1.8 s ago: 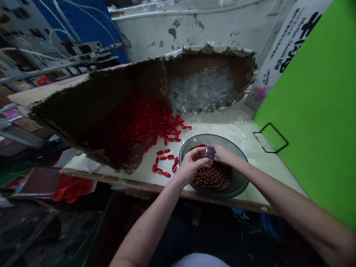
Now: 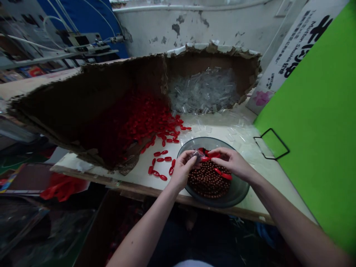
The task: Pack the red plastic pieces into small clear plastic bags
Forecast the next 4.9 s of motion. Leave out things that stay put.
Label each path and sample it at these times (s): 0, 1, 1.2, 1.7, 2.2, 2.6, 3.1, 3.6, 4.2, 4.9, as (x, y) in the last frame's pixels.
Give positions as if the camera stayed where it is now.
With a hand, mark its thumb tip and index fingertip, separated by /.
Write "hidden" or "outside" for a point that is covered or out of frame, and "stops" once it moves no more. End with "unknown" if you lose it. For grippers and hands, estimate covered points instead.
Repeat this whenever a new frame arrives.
small clear plastic container: (197, 157) (200, 162) (200, 163) (201, 161) (216, 177) (217, 182) (155, 186) hidden hidden hidden
red plastic cap: (206, 158) (207, 160) (207, 162) (205, 156) (224, 173) (225, 181) (160, 178) hidden hidden hidden
small clear plastic container: hidden hidden hidden hidden hidden hidden hidden hidden (208, 161) (196, 166)
left hand: (197, 158)/(197, 154) (202, 163)/(205, 159) (204, 164)/(206, 161) (200, 158)/(200, 156) (215, 172)/(214, 171) (222, 170)/(218, 181) (152, 179)/(153, 181) (120, 212)/(116, 215) (179, 156)/(179, 149) (180, 158)/(184, 150)
right hand: (212, 159)/(208, 155) (207, 165)/(201, 157) (207, 168)/(201, 160) (211, 153)/(206, 145) (230, 139)/(212, 135) (227, 144)/(205, 143) (247, 150)/(239, 148) (255, 172)/(261, 171) (211, 164)/(208, 162) (197, 172)/(196, 168)

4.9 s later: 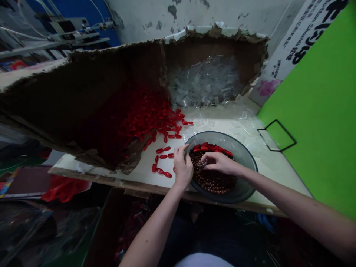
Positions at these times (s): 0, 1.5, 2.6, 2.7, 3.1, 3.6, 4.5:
small clear plastic container: (202, 162) (219, 162) (205, 159) (205, 160) (212, 161) stops
red plastic cap: hidden hidden (225, 166) (226, 164) (228, 157) (219, 158) (215, 159)
left hand: (186, 155)/(189, 146) (219, 165)/(219, 158) (205, 160)/(203, 158) (206, 159)/(202, 157) (212, 162)/(209, 160) (217, 164)/(214, 160) (217, 168)/(219, 162)
right hand: (204, 169)/(202, 164) (227, 167)/(224, 159) (232, 174)/(229, 169) (232, 171)/(230, 168) (230, 157)/(223, 152) (221, 157)/(215, 155) (217, 163)/(212, 159)

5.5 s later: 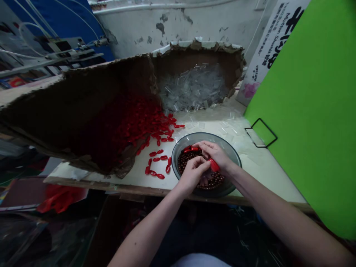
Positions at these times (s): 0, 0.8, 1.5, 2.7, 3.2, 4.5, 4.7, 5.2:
red plastic cap: (214, 165) (122, 195) hidden hidden hidden hidden hidden hidden
small clear plastic container: hidden hidden hidden (195, 169) (198, 155) (195, 160) (193, 158) (186, 152)
left hand: (211, 162)/(208, 168) (126, 195)/(124, 198) (118, 199)/(112, 197) (181, 159)/(185, 149) (201, 164)/(202, 150) (197, 170)/(200, 155) (195, 167)/(197, 154) (187, 151)/(187, 148)
right hand: (199, 143)/(194, 147) (242, 140)/(240, 140) (238, 159)/(240, 156) (196, 174)/(191, 173) (202, 156)/(200, 150) (202, 162)/(200, 158) (207, 159)/(206, 157) (208, 152)/(208, 149)

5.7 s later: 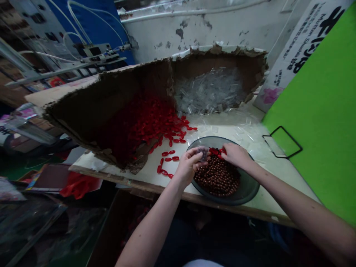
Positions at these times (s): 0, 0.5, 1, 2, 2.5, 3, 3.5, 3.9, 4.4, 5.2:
small clear plastic container: (203, 154) (209, 158) (208, 158) (219, 174) hidden hidden hidden hidden hidden hidden
red plastic cap: (222, 151) (218, 154) (214, 157) (226, 173) hidden hidden hidden hidden hidden hidden
small clear plastic container: hidden hidden hidden hidden hidden (287, 164) (257, 162) (237, 160) (207, 159) (220, 151)
left hand: (204, 154)/(205, 149) (214, 158)/(216, 156) (212, 160)/(214, 161) (224, 164)/(220, 177) unknown
right hand: (222, 152)/(224, 151) (220, 156)/(214, 154) (215, 160)/(210, 157) (226, 140)/(207, 139) (266, 151)/(265, 147) (271, 164)/(276, 159) (221, 164)/(218, 166) (202, 171)/(199, 172) (211, 162)/(210, 157) (219, 159)/(216, 156)

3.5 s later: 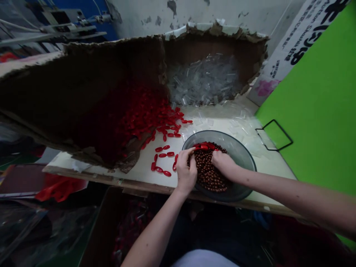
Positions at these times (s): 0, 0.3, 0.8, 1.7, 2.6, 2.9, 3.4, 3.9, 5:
small clear plastic container: (256, 157) (237, 157) (206, 156) (225, 150) (232, 153) (227, 153) (225, 159) (231, 163) (218, 168)
red plastic cap: hidden hidden hidden hidden (249, 125) (252, 133) (251, 154) (241, 159) (224, 164)
left hand: (192, 157)/(195, 149) (188, 158)/(193, 149) (208, 162)/(209, 148) (229, 160)/(223, 141) (238, 164)/(230, 143) (232, 164)/(226, 145) (228, 166)/(228, 152) (233, 169)/(231, 156) (222, 164)/(220, 161)
right hand: (217, 159)/(214, 161) (199, 167)/(196, 168) (211, 160)/(209, 154) (216, 154)/(213, 150) (251, 142)/(243, 134) (264, 145)/(257, 137) (261, 150)/(255, 149) (239, 153)/(226, 135) (227, 160)/(220, 147)

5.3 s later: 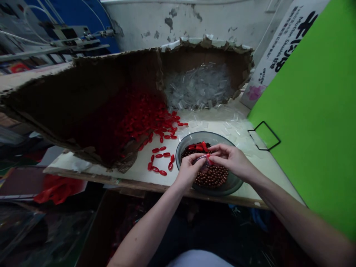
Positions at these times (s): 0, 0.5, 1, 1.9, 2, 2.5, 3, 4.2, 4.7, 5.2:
small clear plastic container: (204, 159) (207, 165) (214, 168) hidden hidden hidden hidden hidden hidden hidden
red plastic cap: (209, 158) (213, 159) (221, 165) hidden hidden hidden hidden hidden hidden hidden
small clear plastic container: hidden hidden hidden hidden hidden hidden (215, 153) hidden (204, 160) (210, 149)
left hand: (208, 158)/(208, 157) (210, 159)/(209, 160) (219, 156)/(212, 165) unknown
right hand: (210, 158)/(208, 151) (214, 133)/(209, 137) (216, 140)/(202, 147) (242, 151)/(243, 144) (243, 152)/(241, 145) (245, 146)/(241, 141) (217, 154)/(215, 155) (199, 171)/(196, 172) (207, 161)/(204, 155) (217, 151)/(212, 139)

